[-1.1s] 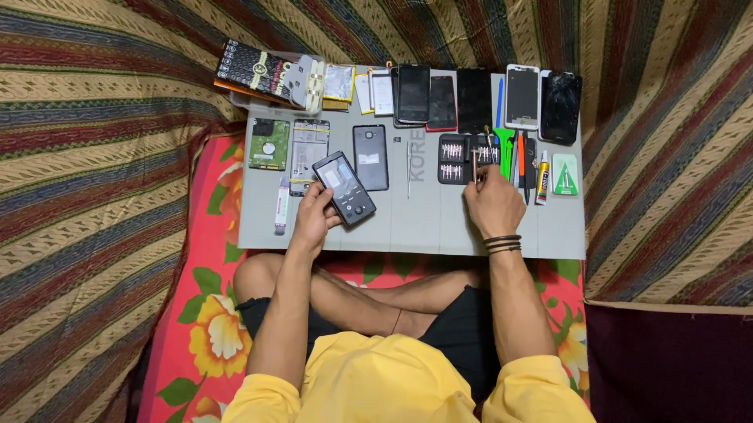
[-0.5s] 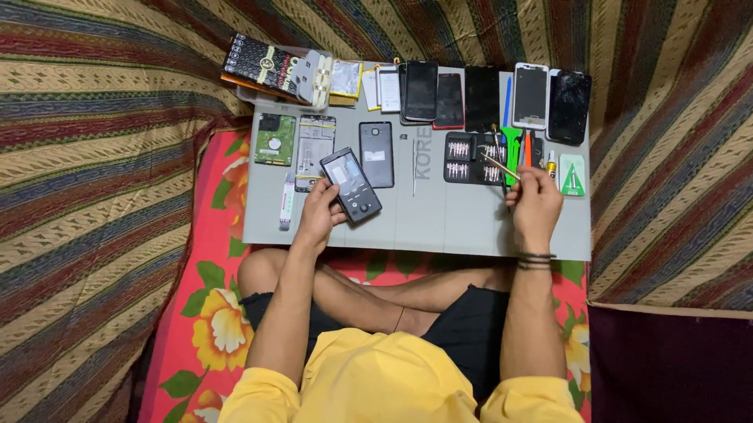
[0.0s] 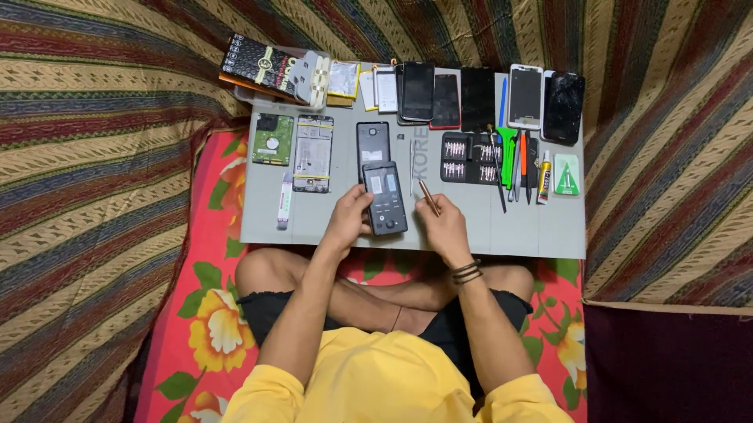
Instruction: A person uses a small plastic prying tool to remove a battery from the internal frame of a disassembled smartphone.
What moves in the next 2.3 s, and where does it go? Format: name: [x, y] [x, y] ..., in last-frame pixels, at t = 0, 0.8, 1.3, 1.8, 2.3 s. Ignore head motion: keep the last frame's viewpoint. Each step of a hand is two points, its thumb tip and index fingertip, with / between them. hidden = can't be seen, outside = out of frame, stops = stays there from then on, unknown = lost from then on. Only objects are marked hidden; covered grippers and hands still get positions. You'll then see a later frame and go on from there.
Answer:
black phone with open back: [384, 199] [380, 217] [379, 220] [401, 210] [411, 204]
copper-colored screwdriver: [429, 197] [404, 169] [383, 156] [434, 184] [438, 185]
thin silver pry tool: [412, 167] [398, 154] [372, 146] stops
left hand: [368, 195]/[376, 196] [367, 211]/[375, 211] [367, 213]/[375, 213] [386, 206]/[394, 208] [396, 198]/[390, 191]
right hand: [420, 204]/[420, 207] [410, 177]/[415, 179] [385, 164]/[394, 170] [423, 190]/[427, 198] [431, 194]/[432, 200]

